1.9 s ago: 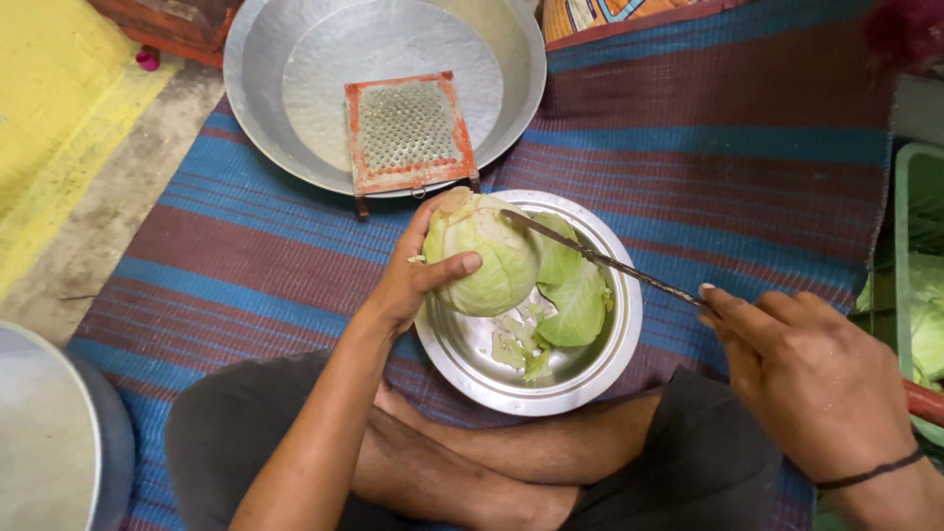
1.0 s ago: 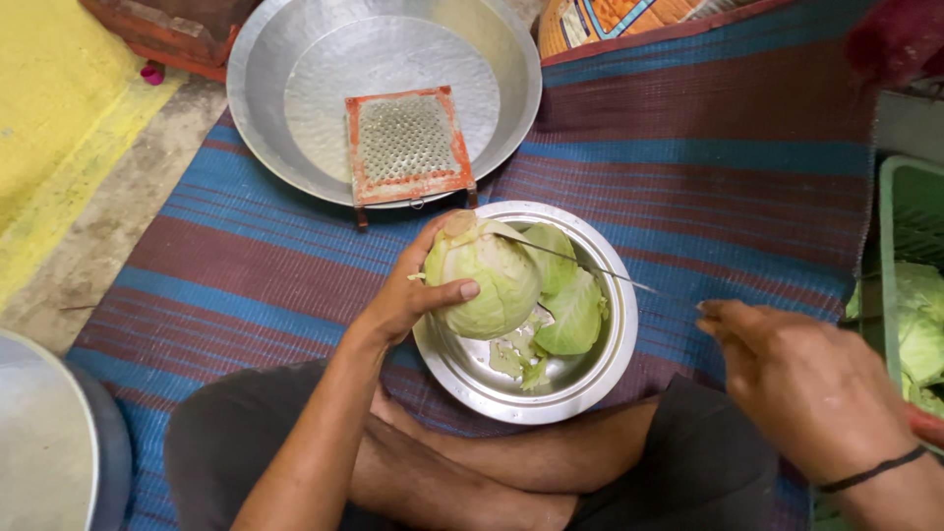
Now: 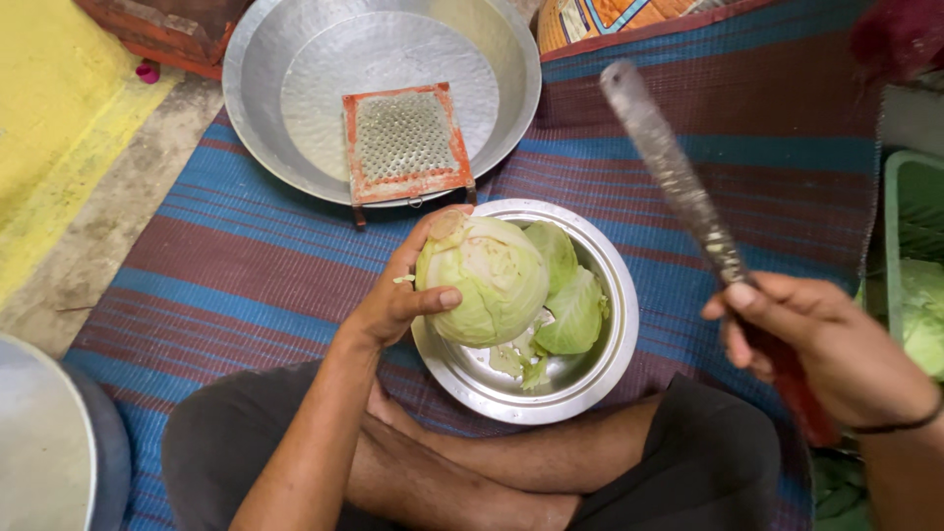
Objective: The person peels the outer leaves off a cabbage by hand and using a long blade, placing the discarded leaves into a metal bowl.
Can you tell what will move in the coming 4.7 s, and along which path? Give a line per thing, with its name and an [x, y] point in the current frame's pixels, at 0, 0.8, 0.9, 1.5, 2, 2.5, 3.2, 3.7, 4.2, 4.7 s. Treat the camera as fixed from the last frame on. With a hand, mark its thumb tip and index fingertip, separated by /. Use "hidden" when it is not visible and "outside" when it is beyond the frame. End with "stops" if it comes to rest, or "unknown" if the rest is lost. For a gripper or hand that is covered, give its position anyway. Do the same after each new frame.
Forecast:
pale green cabbage head: [482, 280] [486, 282] [486, 282] [487, 284] [507, 294] [507, 319] [494, 317] [500, 305] [494, 286] [486, 277]
long blade with red handle: [717, 248] [571, 290] [568, 292] [559, 297] [539, 215] [538, 260] [511, 264] [580, 210] [564, 281] [543, 304]
left hand: [455, 300]/[467, 210] [454, 297]/[470, 216] [456, 301]/[472, 215] [456, 293]/[475, 220] [474, 310]/[494, 233] [493, 334]/[508, 264] [495, 331]/[504, 256] [496, 339]/[494, 246] [496, 333]/[484, 233] [500, 316]/[471, 226]
right hand: [748, 294]/[717, 319] [587, 320]/[570, 351] [582, 322]/[564, 353] [567, 324]/[546, 349] [590, 253]/[600, 279] [543, 256]/[562, 257] [530, 276]/[562, 277] [579, 268]/[599, 291] [568, 310]/[565, 340] [541, 318]/[538, 352]

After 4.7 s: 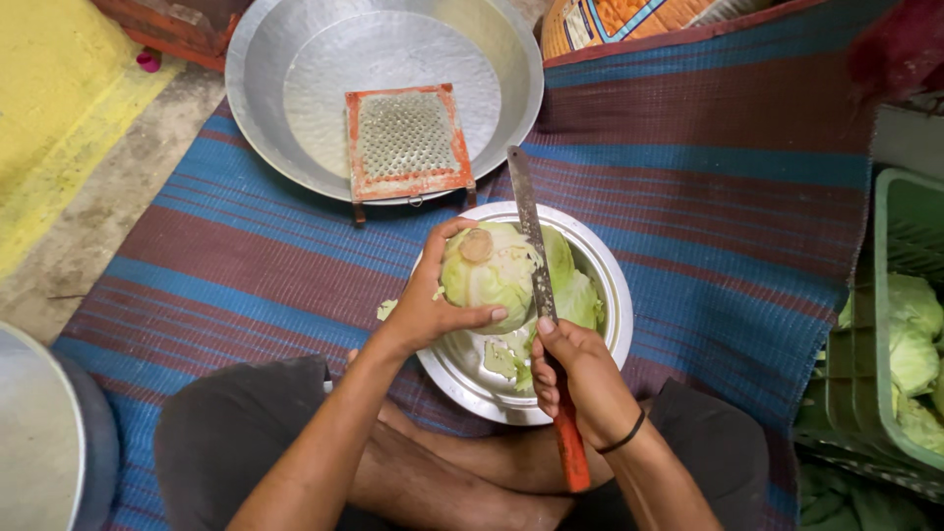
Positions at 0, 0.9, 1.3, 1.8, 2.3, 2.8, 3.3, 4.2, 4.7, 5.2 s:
pale green cabbage head: [490, 277] [502, 278] [495, 274] [499, 276] [501, 274] [495, 275] [498, 272] [498, 278] [500, 279] [513, 281]
long blade with red handle: [544, 305] [523, 302] [523, 315] [564, 280] [522, 284] [545, 267] [522, 279] [576, 261] [560, 248] [596, 229]
left hand: [502, 316]/[475, 226] [506, 314]/[477, 230] [504, 305]/[470, 225] [505, 314]/[477, 226] [509, 316]/[478, 228] [507, 311]/[472, 224] [504, 312]/[473, 225] [497, 313]/[468, 226] [500, 321]/[475, 227] [506, 351]/[474, 230]
right hand: [543, 319]/[539, 352] [523, 315]/[521, 348] [526, 324]/[528, 360] [563, 301]/[551, 326] [524, 314]/[537, 321] [549, 312]/[559, 318] [530, 309]/[547, 313] [585, 297]/[570, 313] [550, 297]/[557, 310] [562, 318]/[575, 313]

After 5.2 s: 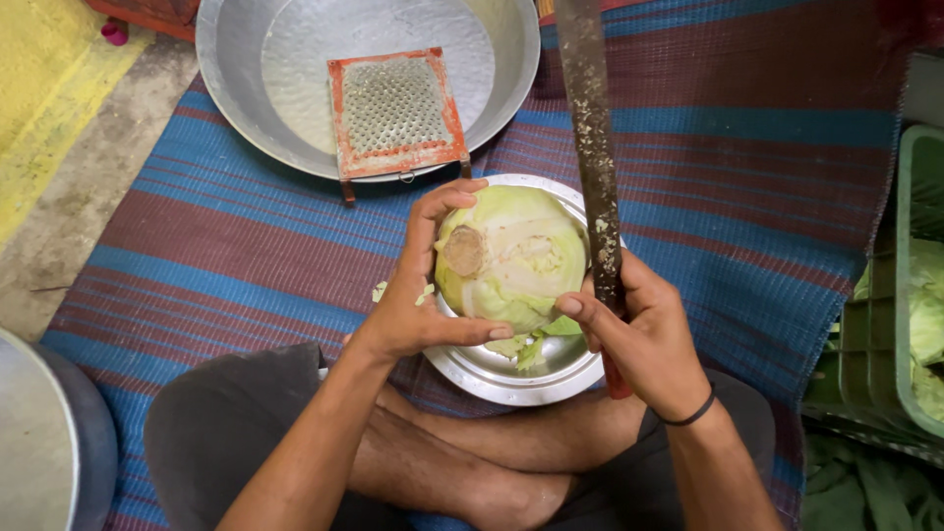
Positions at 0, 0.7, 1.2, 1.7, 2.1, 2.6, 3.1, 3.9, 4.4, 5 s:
pale green cabbage head: [510, 258] [491, 272] [485, 259] [485, 257] [484, 259] [487, 265] [485, 267] [489, 277] [492, 296] [492, 287]
long blade with red handle: [600, 199] [594, 190] [596, 186] [592, 185] [591, 185] [580, 190] [576, 196] [514, 282] [471, 296] [509, 240]
left hand: [504, 334]/[466, 204] [427, 219]/[488, 216] [418, 220]/[481, 210] [416, 216]/[481, 210] [416, 217]/[481, 210] [423, 212]/[485, 214] [421, 210]/[485, 213] [424, 216]/[471, 225] [457, 232]/[489, 242] [450, 246]/[493, 252]
right hand: [564, 297]/[578, 291] [533, 273]/[554, 276] [537, 278]/[560, 258] [532, 278]/[556, 254] [532, 278]/[556, 257] [531, 271]/[552, 262] [534, 272]/[548, 264] [534, 314]/[553, 322] [501, 322]/[515, 341] [521, 292]/[513, 311]

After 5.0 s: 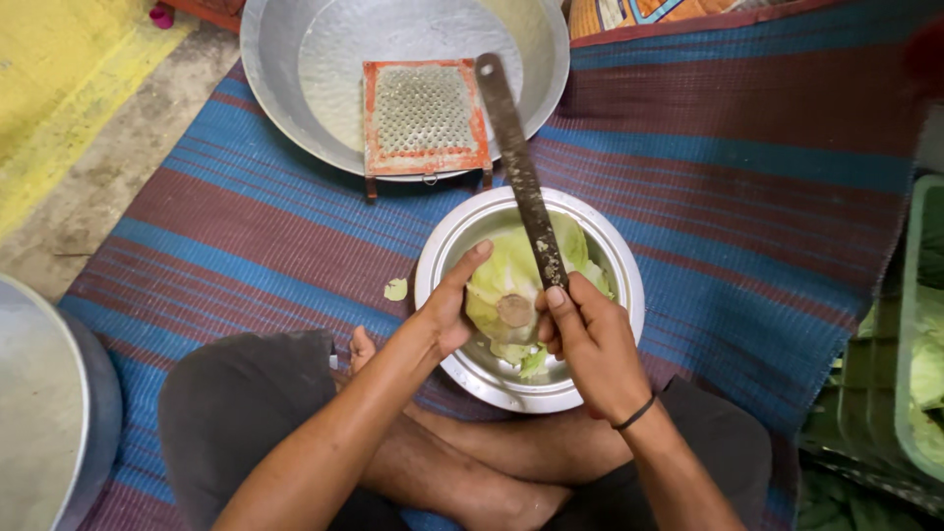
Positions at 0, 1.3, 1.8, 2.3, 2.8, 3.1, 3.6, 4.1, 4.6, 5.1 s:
pale green cabbage head: [516, 289] [500, 278] [502, 289] [502, 277] [499, 271] [496, 270] [493, 263] [494, 260] [479, 253] [481, 258]
long blade with red handle: [543, 243] [533, 222] [496, 263] [561, 183] [519, 189] [571, 164] [542, 179] [528, 171] [595, 161] [591, 187]
left hand: [481, 246]/[519, 257] [467, 230]/[507, 241] [480, 237]/[515, 250] [466, 225]/[511, 241] [460, 221]/[505, 232] [453, 219]/[501, 225] [445, 214]/[497, 216] [446, 217]/[497, 218] [426, 209]/[486, 206] [428, 211]/[489, 211]
right hand: [550, 293]/[540, 311] [544, 301]/[560, 260] [529, 297]/[528, 263] [543, 275]/[552, 242] [537, 244]/[560, 242] [549, 210]/[556, 214] [521, 265]/[550, 244] [543, 236]/[564, 238] [569, 215]/[570, 215] [560, 224]/[566, 233]

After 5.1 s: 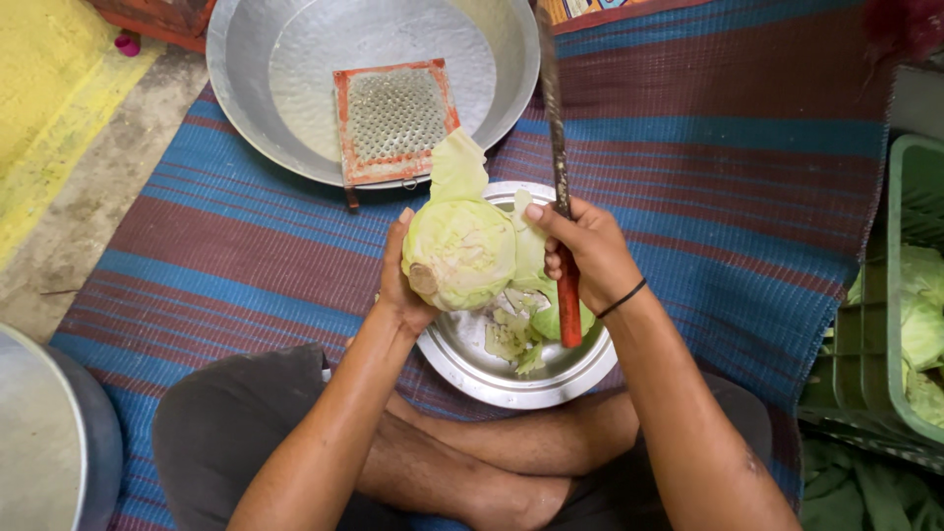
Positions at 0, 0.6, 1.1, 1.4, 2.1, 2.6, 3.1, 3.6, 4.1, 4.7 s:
pale green cabbage head: [460, 254] [459, 254] [455, 252] [450, 241] [452, 244] [452, 242] [446, 239] [447, 240] [450, 242] [483, 273]
long blade with red handle: [561, 173] [524, 191] [519, 206] [528, 199] [505, 156] [600, 125] [457, 174] [452, 186] [493, 153] [527, 173]
left hand: [402, 211]/[464, 206] [401, 210]/[462, 205] [399, 209]/[457, 203] [392, 207]/[447, 196] [395, 209]/[446, 198] [395, 208]/[448, 197] [390, 208]/[441, 195] [393, 207]/[441, 196] [397, 208]/[448, 200] [453, 228]/[489, 240]
right hand: [533, 212]/[541, 221] [522, 212]/[539, 264] [529, 209]/[556, 269] [546, 201]/[553, 268] [514, 177]/[524, 220] [594, 131]/[578, 167] [483, 209]/[510, 223] [470, 216]/[496, 224] [503, 186]/[523, 199] [529, 202]/[537, 220]

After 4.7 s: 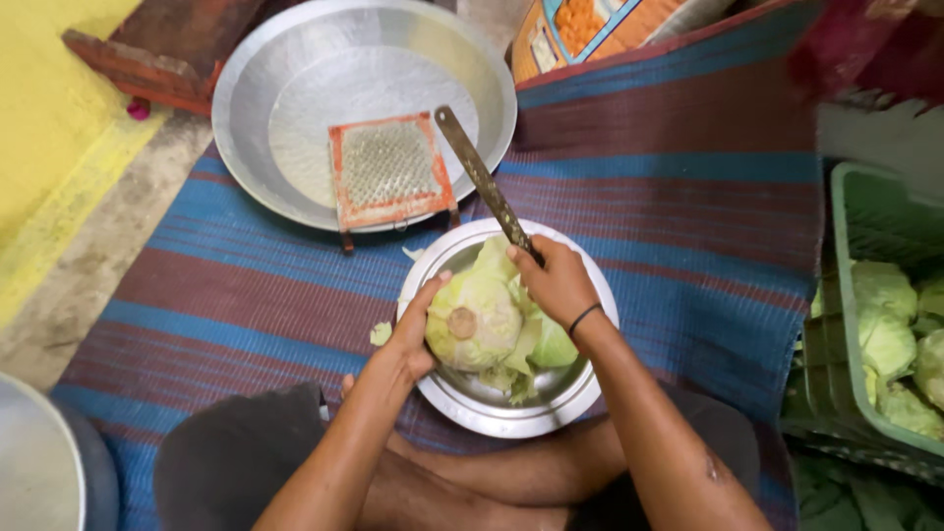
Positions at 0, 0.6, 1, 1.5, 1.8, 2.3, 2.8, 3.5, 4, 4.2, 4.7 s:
pale green cabbage head: [474, 320] [467, 316] [461, 311] [453, 312] [453, 314] [449, 312] [459, 307] [453, 307] [449, 304] [458, 306] [448, 299]
long blade with red handle: [510, 227] [524, 249] [527, 261] [538, 241] [541, 241] [524, 251] [522, 261] [492, 320] [488, 331] [483, 318] [523, 317]
left hand: [444, 278]/[478, 289] [428, 276]/[466, 279] [416, 270]/[468, 270] [401, 270]/[464, 268] [398, 271]/[465, 267] [397, 269]/[462, 265] [404, 267]/[461, 261] [410, 270]/[453, 266] [406, 269]/[450, 266] [417, 271]/[455, 269] [398, 267]/[440, 260]
right hand: [513, 253]/[522, 269] [516, 268]/[529, 293] [514, 299]/[520, 305] [513, 294]/[519, 295] [514, 292]/[519, 293] [503, 303]/[508, 299] [522, 299]/[530, 328] [492, 340]/[506, 375] [493, 355]/[507, 392] [484, 330]/[496, 377] [521, 305]/[530, 367]

